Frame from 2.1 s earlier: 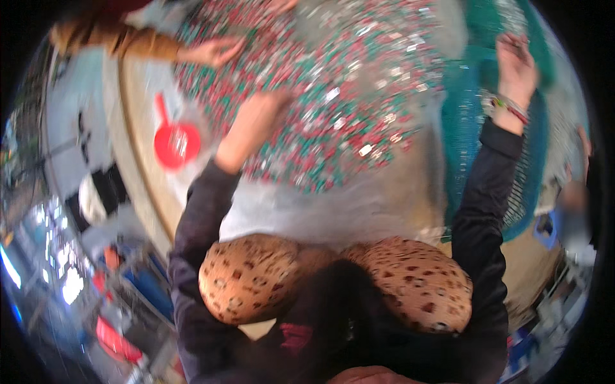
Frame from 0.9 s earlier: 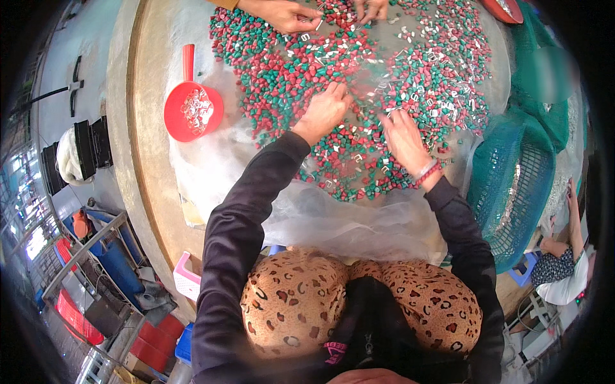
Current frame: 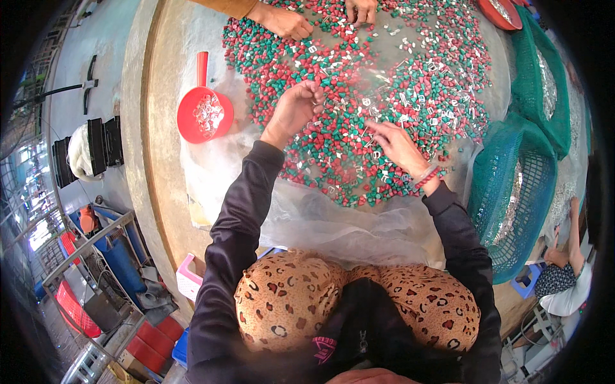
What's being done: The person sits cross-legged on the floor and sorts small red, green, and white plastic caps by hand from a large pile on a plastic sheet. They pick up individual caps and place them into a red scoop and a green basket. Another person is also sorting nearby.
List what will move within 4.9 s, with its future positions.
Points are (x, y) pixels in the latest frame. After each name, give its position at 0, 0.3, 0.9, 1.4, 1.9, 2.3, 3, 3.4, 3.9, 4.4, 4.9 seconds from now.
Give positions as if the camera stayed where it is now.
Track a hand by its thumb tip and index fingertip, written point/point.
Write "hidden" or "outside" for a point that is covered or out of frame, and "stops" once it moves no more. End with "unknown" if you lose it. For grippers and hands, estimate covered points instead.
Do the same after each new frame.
bunch of small silver metal buckles: hidden hidden hidden (416, 126) (428, 125) (440, 124) hidden hidden hidden hidden hidden
bunch of small silver metal buckles: (315, 100) (322, 104) (335, 111) (347, 120) (358, 128) (367, 134) (354, 134) (346, 134) (339, 125) (330, 116) hidden
left hand: (312, 85)/(317, 90) (347, 102)/(341, 97) (331, 118)/(330, 122) (348, 106)/(355, 105) (340, 108)/(342, 106) (383, 141)/(369, 143) (349, 125)/(346, 131) (354, 104)/(378, 124) (360, 140)/(362, 135) (337, 102)/(340, 104) (383, 142)/(378, 137)
right hand: (379, 138)/(370, 122) (402, 133)/(400, 106) (378, 135)/(369, 129) (417, 122)/(414, 119) (376, 128)/(376, 123) (439, 118)/(435, 123) (386, 122)/(379, 113) (390, 122)/(388, 125) (415, 127)/(414, 134) (400, 125)/(401, 130) (445, 123)/(439, 139)

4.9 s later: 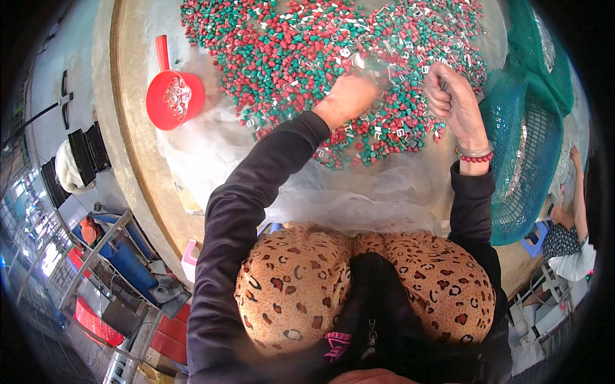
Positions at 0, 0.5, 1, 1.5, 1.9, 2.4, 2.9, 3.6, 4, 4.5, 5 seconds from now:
bunch of small silver metal buckles: hidden hidden hidden hidden hidden hidden (379, 106) (394, 118) (429, 108) (397, 64) (414, 71)
left hand: (372, 96)/(365, 91) (294, 35)/(291, 55) (355, 121)/(358, 115) (313, 88)/(313, 91) (284, 34)/(289, 31) (291, 48)/(281, 48) (277, 48)/(280, 59) (327, 46)/(328, 39) (366, 68)/(381, 58) (329, 33)/(345, 23) (338, 45)/(343, 31)
right hand: (440, 70)/(436, 88) (367, 89)/(357, 72) (387, 97)/(383, 96) (335, 68)/(322, 56) (367, 88)/(359, 74) (376, 76)/(370, 69) (378, 87)/(358, 90) (387, 91)/(388, 110) (429, 79)/(428, 110) (394, 62)/(395, 65) (379, 58)/(376, 48)

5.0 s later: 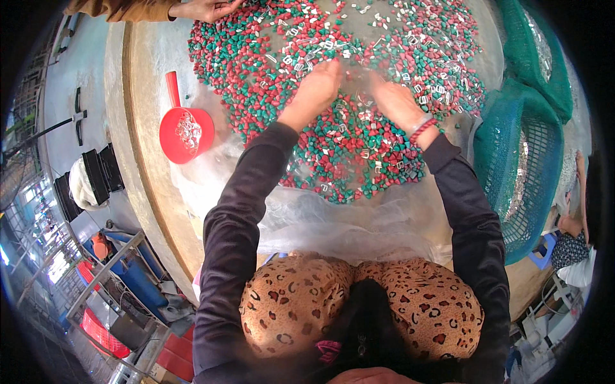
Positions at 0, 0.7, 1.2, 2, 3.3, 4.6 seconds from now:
bunch of small silver metal buckles: (409, 106) (438, 120) (428, 117) hidden (447, 129) hidden
left hand: (338, 81)/(342, 66) (344, 87)/(338, 84) (353, 84)/(357, 84) (307, 71)/(312, 79) (380, 100)/(378, 98) (293, 89)/(297, 94)
right hand: (377, 91)/(374, 81) (442, 103)/(439, 122) (424, 91)/(417, 103) (394, 110)/(389, 102) (454, 100)/(455, 103) (395, 103)/(392, 99)

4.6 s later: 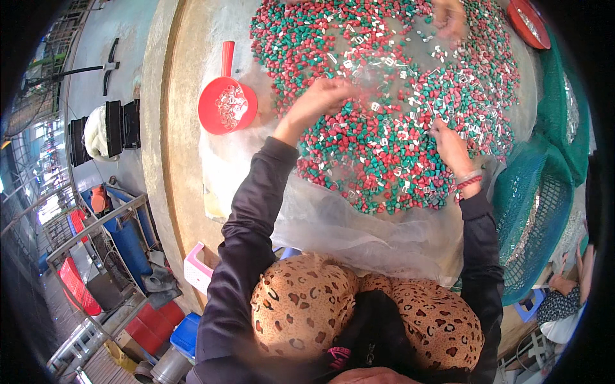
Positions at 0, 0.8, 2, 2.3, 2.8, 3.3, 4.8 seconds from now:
bunch of small silver metal buckles: hidden (508, 182) (469, 171) (470, 164) hidden hidden (483, 184)
left hand: (352, 93)/(353, 98) (360, 80)/(358, 74) (359, 64)/(359, 63) (375, 60)/(377, 62) (364, 47)/(364, 55) (343, 46)/(345, 54) (385, 73)/(385, 64)
right hand: (435, 131)/(432, 127) (525, 169)/(509, 176) (471, 146)/(454, 141) (474, 142)/(459, 150) (412, 75)/(409, 69) (403, 98)/(404, 97) (487, 164)/(481, 173)

